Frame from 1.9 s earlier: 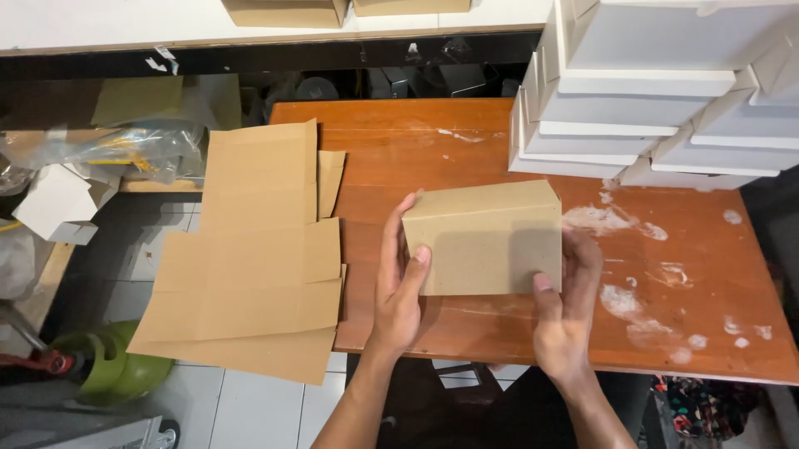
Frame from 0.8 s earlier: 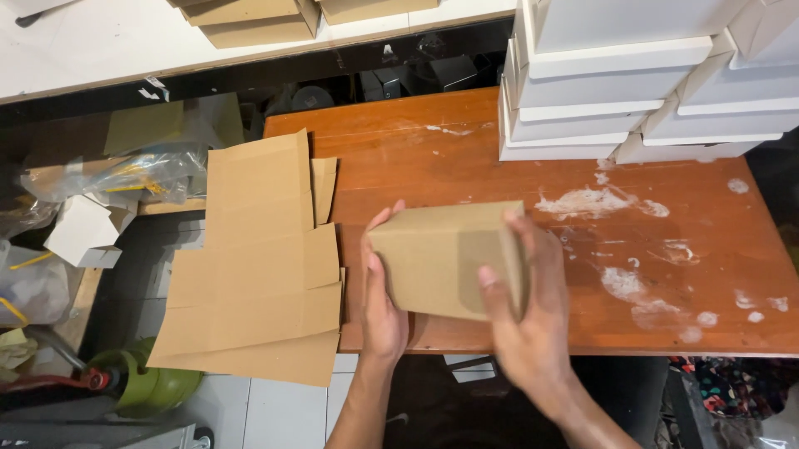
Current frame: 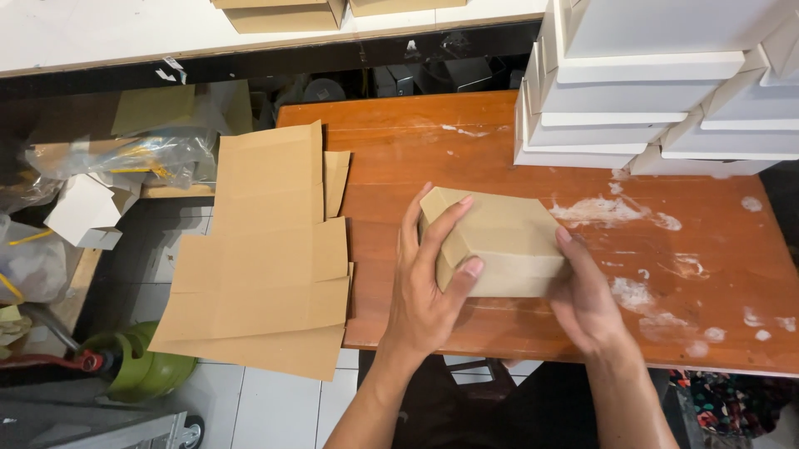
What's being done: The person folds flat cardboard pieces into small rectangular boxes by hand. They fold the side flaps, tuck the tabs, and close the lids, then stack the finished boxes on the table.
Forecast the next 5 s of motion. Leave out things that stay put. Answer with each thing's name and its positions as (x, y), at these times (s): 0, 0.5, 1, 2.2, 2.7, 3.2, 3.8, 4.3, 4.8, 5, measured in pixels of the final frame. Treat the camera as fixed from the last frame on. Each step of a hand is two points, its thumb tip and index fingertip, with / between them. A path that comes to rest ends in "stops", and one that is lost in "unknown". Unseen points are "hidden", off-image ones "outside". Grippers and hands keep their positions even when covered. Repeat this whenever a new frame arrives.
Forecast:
small brown cardboard box: (493, 243) (520, 247) (493, 253) (480, 209) (490, 200) (492, 224) (487, 240) stops
left hand: (482, 261)/(467, 200) (464, 266)/(447, 191) (447, 284)/(433, 196) (421, 201)/(426, 166) (444, 200)/(428, 153) (440, 264)/(432, 212) (434, 272)/(439, 257) (434, 266)/(436, 255) (435, 265)/(436, 267) (478, 279)/(475, 271)
right hand: (557, 224)/(533, 212) (571, 226)/(544, 206) (554, 231)/(527, 231) (518, 179)/(515, 154) (529, 183)/(539, 138) (518, 267)/(536, 216) (535, 280)/(522, 255) (545, 275)/(521, 257) (513, 284)/(506, 262) (505, 274)/(499, 261)

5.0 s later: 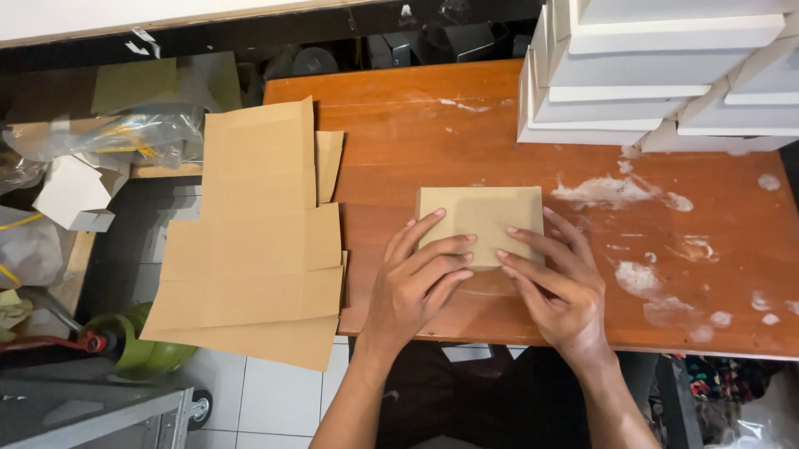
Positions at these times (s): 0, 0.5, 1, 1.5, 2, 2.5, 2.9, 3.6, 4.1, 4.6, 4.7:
small brown cardboard box: (481, 228) (482, 223) (483, 223) (479, 227) (480, 223) (479, 226) (482, 242) (487, 263) (491, 256) (447, 246) (377, 213)
left hand: (476, 271)/(473, 263) (474, 256)/(477, 257) (468, 250)/(472, 252) (437, 245)/(417, 206) (436, 243)/(436, 200) (434, 247)/(433, 203) (421, 266)/(403, 221) (403, 288)/(381, 181) (450, 325)/(430, 186) (395, 318)/(371, 189) (334, 294)/(276, 182)
right hand: (504, 266)/(498, 252) (498, 257)/(497, 257) (527, 256)/(529, 233) (536, 256)/(533, 229) (536, 262)/(535, 224) (536, 268)/(529, 227) (555, 287)/(535, 248) (568, 299)/(581, 196) (561, 298)/(574, 209) (543, 284)/(557, 211) (545, 288)/(545, 213)

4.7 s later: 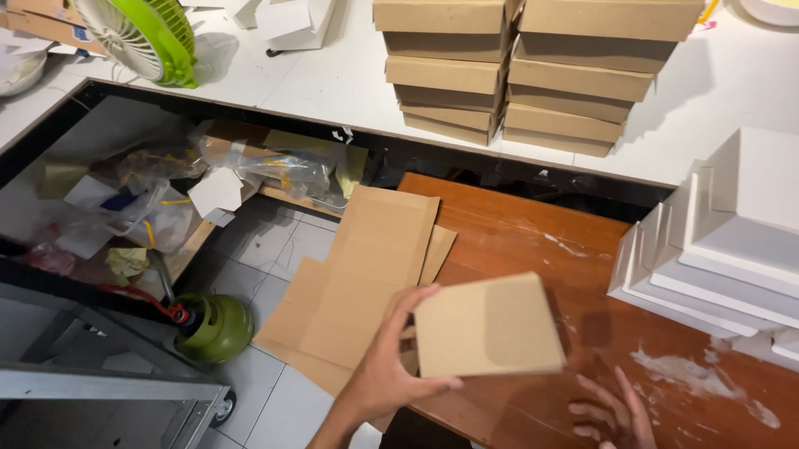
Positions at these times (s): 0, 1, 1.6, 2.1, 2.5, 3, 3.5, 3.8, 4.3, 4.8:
small brown cardboard box: (487, 327) (566, 247) (570, 241) stops
flat brown die-cut cardboard sheet: (363, 284) (363, 284) (363, 284) (376, 292) (375, 296) (397, 317) (540, 410) (537, 400) (543, 402) (554, 413)
left hand: (458, 387)/(436, 289) (552, 266)/(553, 200) (428, 241)/(429, 225) (360, 240)/(348, 239) (342, 228)/(339, 232) (322, 261)/(321, 263) (474, 334)/(479, 321) (490, 341)/(498, 307) (491, 320)/(506, 302) (513, 327)/(504, 302)
right hand: (605, 441)/(619, 369) (607, 417)/(608, 381) (607, 410)/(603, 379) (609, 419)/(602, 392) (611, 429)/(602, 405) (621, 443)/(608, 418) outside/(624, 418) (630, 425)/(629, 386) (618, 359)/(634, 327) (610, 347)/(625, 326)

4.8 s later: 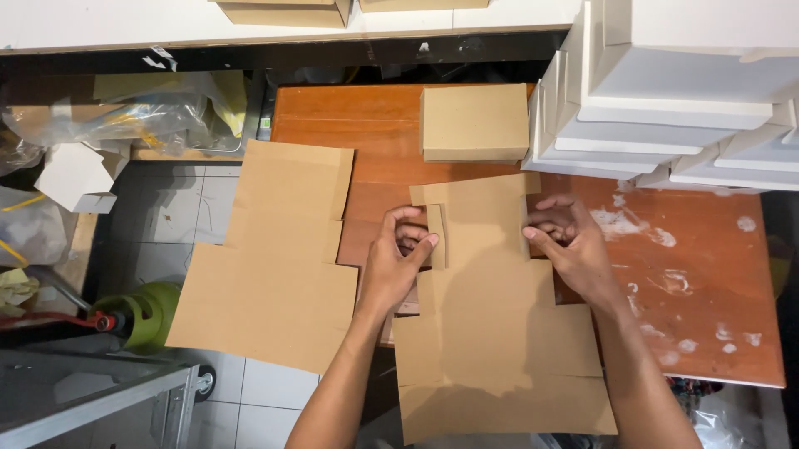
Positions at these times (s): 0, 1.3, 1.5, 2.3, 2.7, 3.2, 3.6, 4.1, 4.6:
flat brown die-cut cardboard sheet: (488, 308) (485, 317) (487, 318) (489, 324) (491, 330) (487, 321) (487, 320) stops
left hand: (431, 240)/(417, 215) (436, 218)/(457, 205) (436, 220)/(458, 203) (427, 202)/(420, 199) (431, 197)/(460, 182) (448, 208)/(455, 185) (446, 212)/(452, 194) (447, 212)/(454, 226) (449, 213)/(475, 198)
right hand: (529, 229)/(540, 203) (532, 224)/(524, 203) (531, 225)/(523, 204) (527, 209)/(537, 192) (534, 211)/(558, 196) (575, 191)/(543, 175) (547, 214)/(529, 228) (549, 203)/(542, 236) (536, 214)/(528, 193)

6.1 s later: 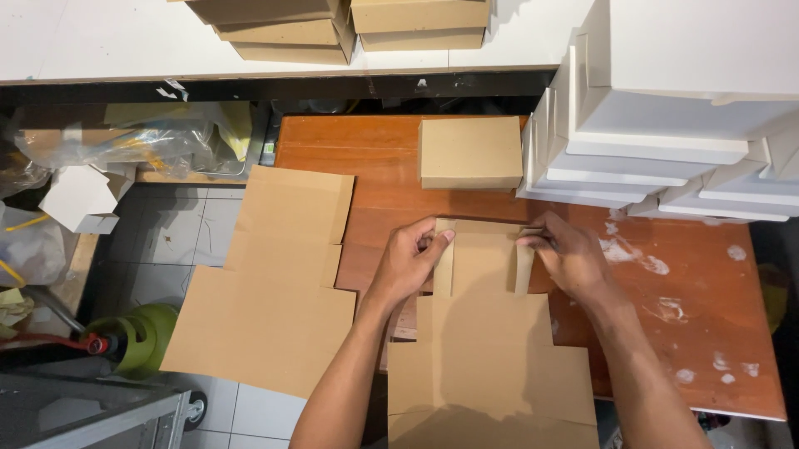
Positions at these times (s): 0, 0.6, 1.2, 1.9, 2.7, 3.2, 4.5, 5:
flat brown die-cut cardboard sheet: (486, 342) (476, 343) (472, 342) (479, 340) (475, 338) (476, 335) (478, 306) (485, 313)
left hand: (443, 239)/(445, 247) (439, 235)/(446, 242) (441, 227)/(460, 215) (448, 241)/(454, 212) (455, 241)/(461, 229) (464, 234)/(465, 238) (425, 249)/(438, 235) (452, 252)/(459, 239)
right hand: (518, 236)/(529, 230) (520, 233)/(519, 236) (522, 232)/(508, 223) (540, 225)/(507, 211) (492, 236)/(487, 231) (506, 220)/(492, 217) (519, 247)/(504, 239) (528, 254)/(506, 251)

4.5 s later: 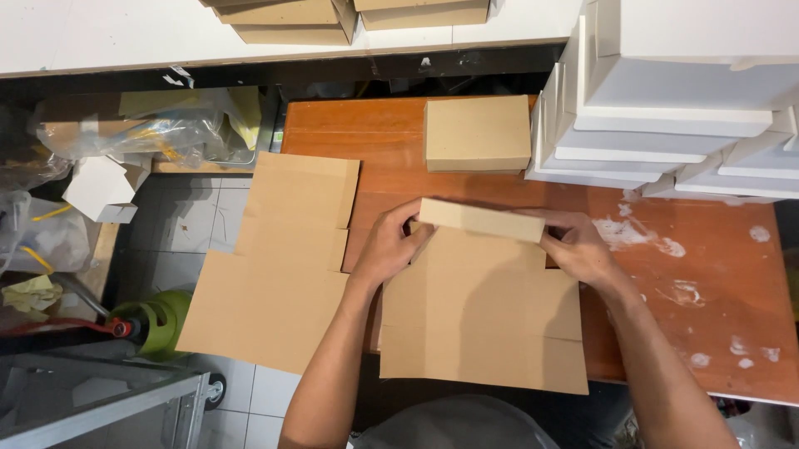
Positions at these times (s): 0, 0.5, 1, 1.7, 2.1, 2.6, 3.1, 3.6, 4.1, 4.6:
flat brown die-cut cardboard sheet: (482, 287) (488, 294) (490, 306) (489, 316) (492, 310) (501, 294) (497, 289) (491, 291) (491, 287) (492, 278)
left hand: (429, 230)/(441, 216) (454, 232)/(462, 220) (458, 249)/(466, 241) (465, 248)/(472, 252) (457, 237)/(474, 232) (451, 236)/(459, 223) (455, 218)/(439, 231) (419, 234)/(421, 227) (459, 284)/(458, 263) (444, 279)/(450, 238)
right hand: (524, 228)/(510, 220) (534, 234)/(510, 231) (521, 249)/(506, 246) (517, 250)/(504, 245) (539, 234)/(528, 234) (580, 230)/(568, 204) (540, 270)/(550, 255) (502, 296)/(521, 266) (503, 303)/(518, 265) (563, 323)/(598, 291)

